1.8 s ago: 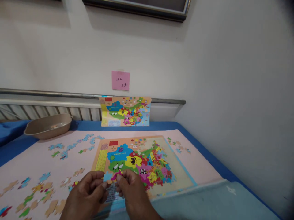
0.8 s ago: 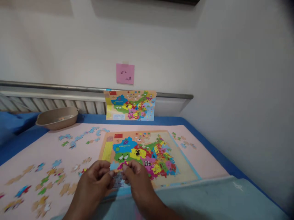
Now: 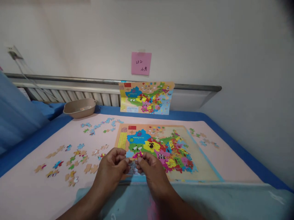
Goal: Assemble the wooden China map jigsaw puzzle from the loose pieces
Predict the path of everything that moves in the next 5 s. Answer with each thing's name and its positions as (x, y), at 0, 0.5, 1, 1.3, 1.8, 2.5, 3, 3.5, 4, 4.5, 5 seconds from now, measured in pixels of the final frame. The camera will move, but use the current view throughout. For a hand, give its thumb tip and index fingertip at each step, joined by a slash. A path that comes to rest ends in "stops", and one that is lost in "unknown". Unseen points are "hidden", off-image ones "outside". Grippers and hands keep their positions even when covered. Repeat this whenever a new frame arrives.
right hand: (138, 156)/(138, 161) (137, 156)/(139, 161) (138, 152)/(139, 160) (138, 154)/(137, 159) (139, 155)/(138, 160) (137, 154)/(139, 159) (137, 155)/(139, 160) (138, 154)/(139, 160) (140, 153)/(139, 159) (140, 151)/(140, 159) (140, 150)/(139, 158)

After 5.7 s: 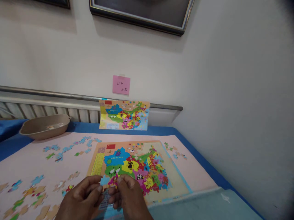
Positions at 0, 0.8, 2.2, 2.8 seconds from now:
left hand: (104, 182)/(102, 180) (104, 182)/(101, 180) (108, 187)/(101, 187) (108, 183)/(101, 185)
right hand: (116, 172)/(116, 185) (114, 177)/(113, 185) (113, 181)/(111, 188) (116, 178)/(113, 182)

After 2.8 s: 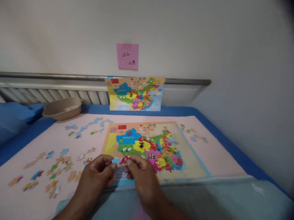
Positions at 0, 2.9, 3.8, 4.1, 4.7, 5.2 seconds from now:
magenta puzzle piece: (124, 160) (123, 162) (120, 164) stops
left hand: (116, 164)/(111, 164) (117, 163)/(113, 172) (114, 164)/(110, 170) stops
right hand: (124, 159)/(121, 162) (122, 161)/(120, 171) (122, 162)/(119, 165) (121, 161)/(120, 163) (118, 160)/(121, 161) (121, 164)/(123, 163)

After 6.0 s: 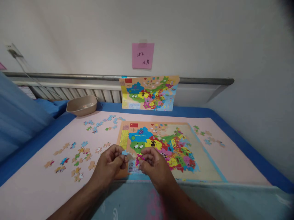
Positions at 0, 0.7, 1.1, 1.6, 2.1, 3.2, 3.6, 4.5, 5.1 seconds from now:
light blue and tan puzzle piece: (125, 153) (134, 165) (135, 159) (139, 159) (140, 160) hidden hidden (136, 165) (130, 170)
magenta puzzle piece: (140, 158) (135, 173) (136, 167) (134, 161) (135, 161) (134, 161) (134, 160) (133, 159) (130, 157)
left hand: (127, 155)/(125, 155) (135, 174)/(129, 176) (138, 168)/(130, 172) (135, 163)/(129, 167) (138, 166)/(132, 170) unknown
right hand: (140, 160)/(141, 154) (138, 174)/(135, 166) (137, 163)/(137, 157) (139, 158)/(140, 153) (140, 156)/(141, 151) (141, 157)/(140, 152) (142, 151)/(141, 150) (132, 169)/(134, 167) (132, 170)/(134, 165)

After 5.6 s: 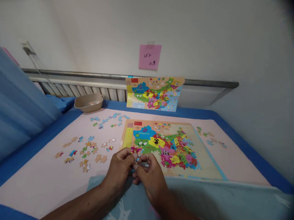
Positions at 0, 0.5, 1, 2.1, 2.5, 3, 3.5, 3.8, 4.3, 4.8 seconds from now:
light blue and tan puzzle piece: (137, 160) (137, 158) (140, 156) (143, 157) stops
right hand: (134, 163)/(140, 160) (133, 160)/(138, 161) (143, 157)/(144, 157) (144, 155)/(144, 151) (144, 155)/(144, 149) (143, 154)/(144, 151) (143, 155)/(143, 151) (143, 154)/(144, 151) (144, 152)/(146, 149) (144, 152)/(147, 150)

